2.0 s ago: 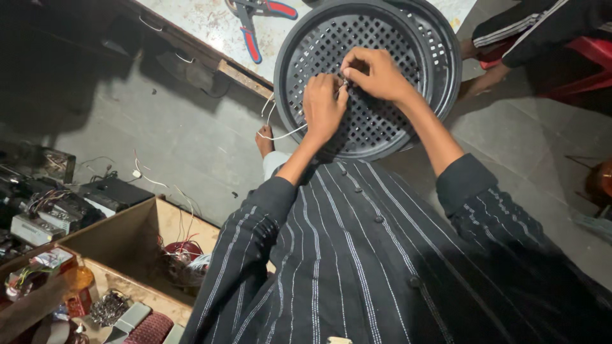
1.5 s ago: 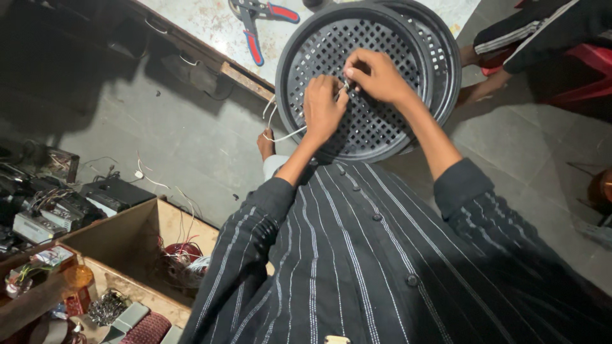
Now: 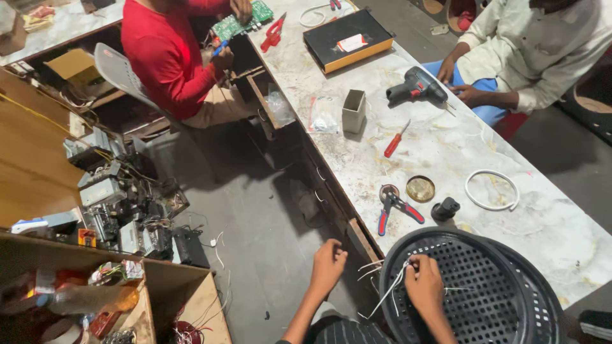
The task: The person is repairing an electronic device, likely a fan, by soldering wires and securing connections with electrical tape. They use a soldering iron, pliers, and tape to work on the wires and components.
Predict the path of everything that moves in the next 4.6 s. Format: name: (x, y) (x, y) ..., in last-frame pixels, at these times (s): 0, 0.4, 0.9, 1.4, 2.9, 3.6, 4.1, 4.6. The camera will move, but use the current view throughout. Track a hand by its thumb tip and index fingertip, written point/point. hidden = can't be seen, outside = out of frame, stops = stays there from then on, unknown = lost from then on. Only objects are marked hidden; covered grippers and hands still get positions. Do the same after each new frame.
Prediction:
roll of black electrical tape: (388, 192) (388, 192) (388, 192) (391, 202) (427, 299) (461, 323) hidden hidden
white lead wires with small component: (395, 284) (394, 283) (394, 294) (377, 295) (405, 277) stops
left hand: (345, 253)/(341, 246) (349, 254)/(346, 248) (388, 223)/(377, 203) (381, 201)/(390, 195) (410, 287)/(404, 287) (392, 315)/(402, 306) outside outside
right hand: (410, 267)/(413, 259) (406, 270)/(411, 260) (406, 284)/(413, 272) (401, 247)/(412, 233) (430, 320)/(439, 301) (454, 340)/(445, 310) unknown

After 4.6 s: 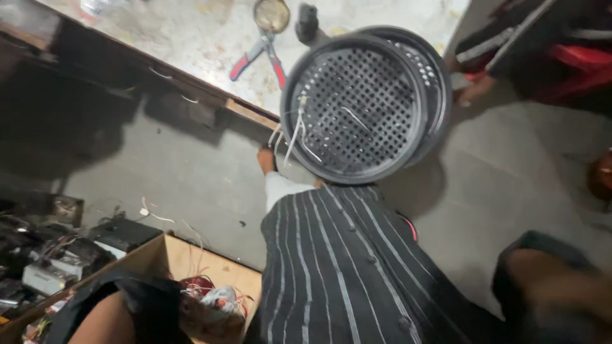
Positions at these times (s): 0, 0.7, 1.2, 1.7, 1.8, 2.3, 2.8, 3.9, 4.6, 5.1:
white lead wires with small component: (299, 122) (299, 122) (299, 122) (300, 115) (299, 116) (292, 117) (295, 146) (307, 176) (301, 180) (305, 185)
short strip of black tape: hidden (322, 134) (316, 144) (313, 92) (309, 94) (307, 106) (310, 129) (314, 153) (308, 156) (308, 158)
left hand: (368, 265)/(363, 245) (305, 124)/(300, 133) (312, 139)/(304, 151) (288, 112)/(285, 108) (274, 105)/(270, 104) (295, 106)/(292, 104) (281, 138)/(286, 143) (300, 158)/(304, 163) (304, 171)/(301, 170) (299, 172)/(294, 154)
right hand: (476, 305)/(475, 316) (340, 148)/(337, 141) (326, 142)/(324, 147) (297, 126)/(323, 91) (294, 129)/(318, 92) (298, 130)/(314, 98) (303, 132)/(308, 126) (313, 166)/(324, 157) (306, 168)/(308, 154) (305, 166)/(316, 142)

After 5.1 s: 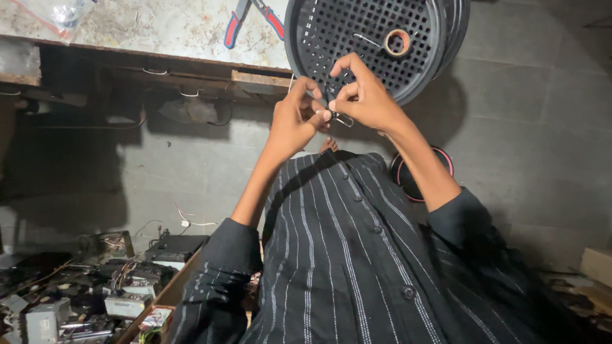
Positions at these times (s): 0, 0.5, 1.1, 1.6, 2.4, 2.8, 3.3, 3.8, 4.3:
white lead wires with small component: (341, 118) (329, 101) (330, 94) (334, 100) (336, 115) (341, 116) (337, 118) (336, 118) (341, 107)
short strip of black tape: (331, 97) (316, 102) (319, 105) (327, 106) (329, 102) hidden hidden hidden hidden
left hand: (327, 114)/(316, 96) (307, 101)/(312, 102) (311, 104)/(316, 109) (320, 106)/(324, 106) (321, 107)/(327, 106) (333, 111)/(334, 112) (328, 117)/(326, 118) (323, 115)/(321, 116) (323, 108)/(325, 114)
right hand: (331, 106)/(335, 76) (342, 106)/(337, 99) (323, 111)/(324, 110) (330, 112)/(331, 116) (336, 112)/(334, 104) (338, 100)/(338, 97) (338, 101)/(333, 90) (332, 112)/(333, 110) (345, 99)/(339, 99)

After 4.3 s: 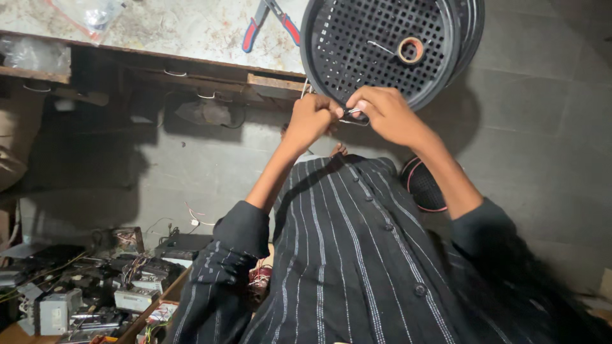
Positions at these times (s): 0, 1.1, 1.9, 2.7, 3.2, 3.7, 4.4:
white lead wires with small component: (354, 112) (339, 114) hidden hidden (350, 73) (341, 66) (337, 67)
short thin white tie wire: (382, 47) (382, 47) (382, 47) (382, 47) (382, 47) (382, 47) (367, 31)
left hand: (337, 113)/(338, 118) (338, 105)/(337, 96) (335, 60)/(329, 62) unknown
right hand: (359, 104)/(353, 104) (347, 91)/(349, 89) (323, 49)/(322, 45) (326, 18)/(322, 13) (404, 14)/(393, 2) (395, 59)/(397, 18) (377, 34)/(380, 28)

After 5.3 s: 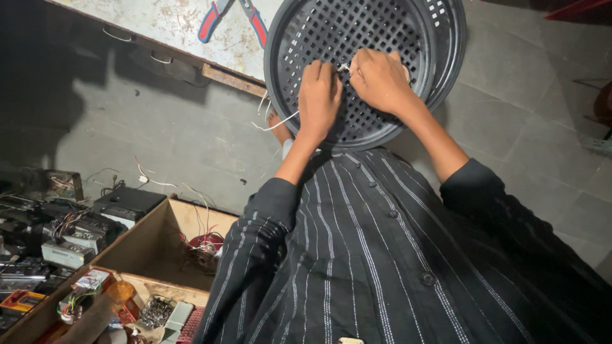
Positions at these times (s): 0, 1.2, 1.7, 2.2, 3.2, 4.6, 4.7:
right hand: (356, 74)/(359, 71) (353, 68)/(353, 65) (352, 61)/(352, 71) (352, 63)/(356, 75) (327, 40)/(335, 45) (338, 39)/(346, 53) (334, 34)/(341, 46)

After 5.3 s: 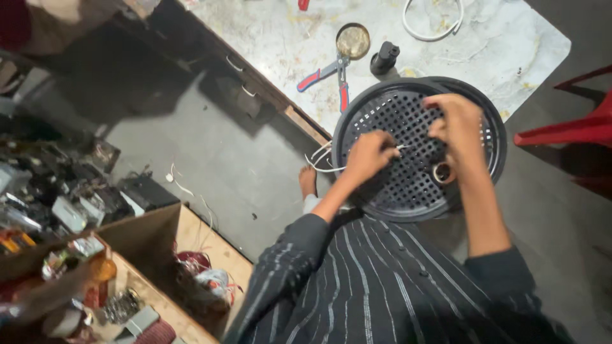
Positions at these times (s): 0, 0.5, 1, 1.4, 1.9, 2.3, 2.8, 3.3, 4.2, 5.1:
red and blue handled wire cutters: (336, 72) (324, 83) (389, 188) (400, 189) (402, 176) (403, 170) (399, 166) (400, 162) (458, 57) (470, 78)
short thin white tie wire: (402, 147) (403, 154) (403, 154) (398, 153) (402, 149) (405, 148) (405, 146) (412, 134) hidden hidden
left hand: (387, 142)/(385, 135) (325, 76)/(318, 70) (391, 166)/(388, 165) (403, 155)/(408, 150) (413, 148)/(412, 146) (414, 148)/(413, 146) (413, 147)/(411, 145) (418, 134)/(412, 137) (304, 150)/(301, 149) (354, 175)/(352, 167)
right hand: (443, 110)/(428, 111) (437, 185)/(432, 180) (374, 191)/(372, 178) (393, 200)/(405, 185) (395, 191)/(418, 174) (389, 189)/(416, 171) (392, 184)/(413, 169) (396, 180)/(409, 170) (442, 57)/(468, 39) (377, 160)/(377, 158)

